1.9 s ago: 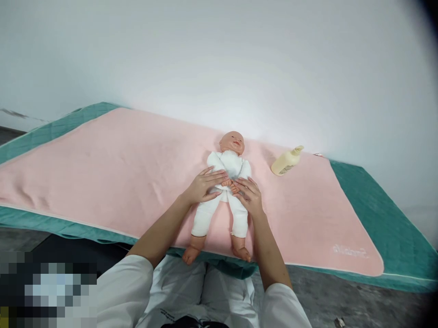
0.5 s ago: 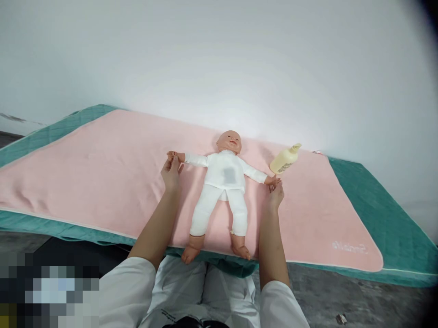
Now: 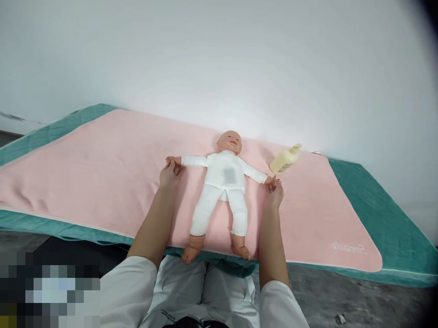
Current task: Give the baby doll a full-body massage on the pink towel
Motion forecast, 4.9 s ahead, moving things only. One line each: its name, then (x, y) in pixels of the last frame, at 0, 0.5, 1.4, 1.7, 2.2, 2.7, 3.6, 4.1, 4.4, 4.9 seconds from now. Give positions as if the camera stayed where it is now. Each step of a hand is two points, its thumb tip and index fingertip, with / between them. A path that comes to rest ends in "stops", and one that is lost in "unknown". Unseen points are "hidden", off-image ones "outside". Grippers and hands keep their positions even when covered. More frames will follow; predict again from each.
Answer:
left hand: (173, 160)/(175, 160) (173, 159)/(174, 160) (207, 173)/(199, 158) (219, 189)/(222, 173) (219, 193)/(227, 177) (219, 187)/(222, 175) (165, 164)/(171, 163) (165, 163)/(171, 162) (168, 160)/(173, 161) (186, 162)/(183, 157)
right hand: (279, 181)/(276, 178) (279, 181)/(276, 178) (254, 186)/(258, 179) (242, 191)/(242, 184) (236, 195)/(235, 187) (239, 193)/(241, 185) (280, 185)/(277, 180) (282, 187)/(277, 182) (279, 183)/(277, 181) (271, 182)/(278, 177)

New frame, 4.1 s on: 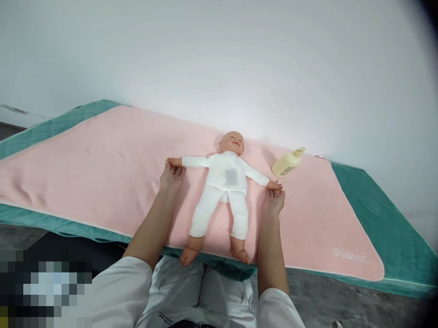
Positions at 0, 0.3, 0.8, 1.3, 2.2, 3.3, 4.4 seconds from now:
left hand: (166, 162)/(172, 161) (169, 159)/(174, 160) (188, 162)/(185, 157) (216, 188)/(223, 175) (219, 187)/(222, 174) (169, 160)/(174, 159) (180, 159)/(175, 155)
right hand: (284, 190)/(279, 185) (281, 187)/(279, 184) (273, 186)/(281, 181) (242, 194)/(245, 185) (239, 194)/(242, 186) (282, 187)/(280, 182) (280, 185)/(286, 184)

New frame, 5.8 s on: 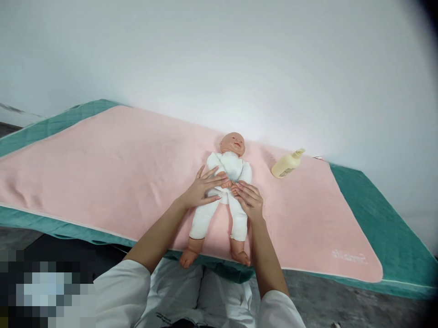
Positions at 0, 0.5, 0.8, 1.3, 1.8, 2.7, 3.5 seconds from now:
left hand: (220, 197)/(228, 180) (212, 180)/(213, 170) (186, 162)/(186, 154) (161, 166)/(169, 164) unknown
right hand: (237, 196)/(235, 190) (257, 189)/(262, 181) (276, 188)/(280, 182) (278, 189)/(282, 188) (278, 187)/(279, 188) (244, 195)/(247, 188) (235, 196)/(234, 192)

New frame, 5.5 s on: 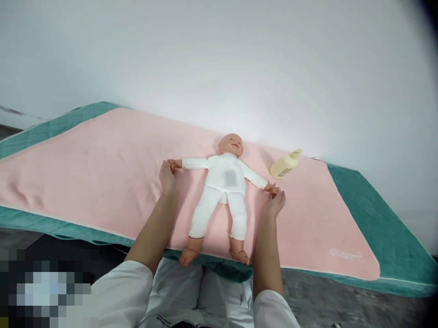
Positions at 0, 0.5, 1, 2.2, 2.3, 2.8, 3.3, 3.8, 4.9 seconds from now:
right hand: (280, 191)/(282, 190) (281, 191)/(284, 190) (280, 196)/(287, 197) (273, 191)/(268, 186) (273, 191)/(268, 186) (273, 189)/(269, 187) (268, 185)/(267, 184) (263, 168)/(272, 166) (248, 159)/(250, 155)

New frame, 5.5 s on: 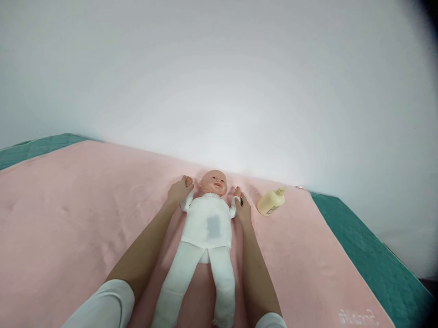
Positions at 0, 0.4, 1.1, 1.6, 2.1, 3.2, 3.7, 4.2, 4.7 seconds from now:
left hand: (192, 185)/(189, 183) (192, 175)/(188, 170) (164, 228)/(160, 215) unknown
right hand: (236, 196)/(238, 191) (250, 195)/(254, 188) (255, 247)/(258, 235) (246, 255)/(246, 252) (252, 253)/(255, 243) (236, 194)/(242, 183) (234, 194)/(236, 189) (232, 192)/(233, 188) (235, 193)/(239, 186)

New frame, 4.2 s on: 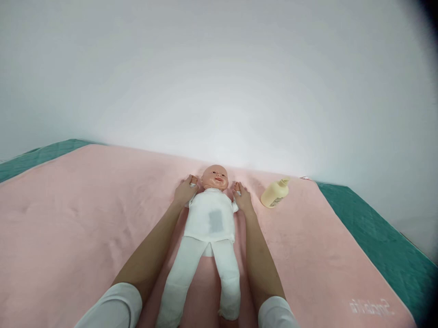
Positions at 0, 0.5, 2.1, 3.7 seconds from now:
left hand: (196, 186)/(191, 176) (195, 180)/(188, 170) (163, 236)/(155, 222) (185, 178)/(173, 168)
right hand: (233, 186)/(235, 182) (237, 187)/(240, 179) (254, 247)/(268, 231) (244, 190)/(250, 178)

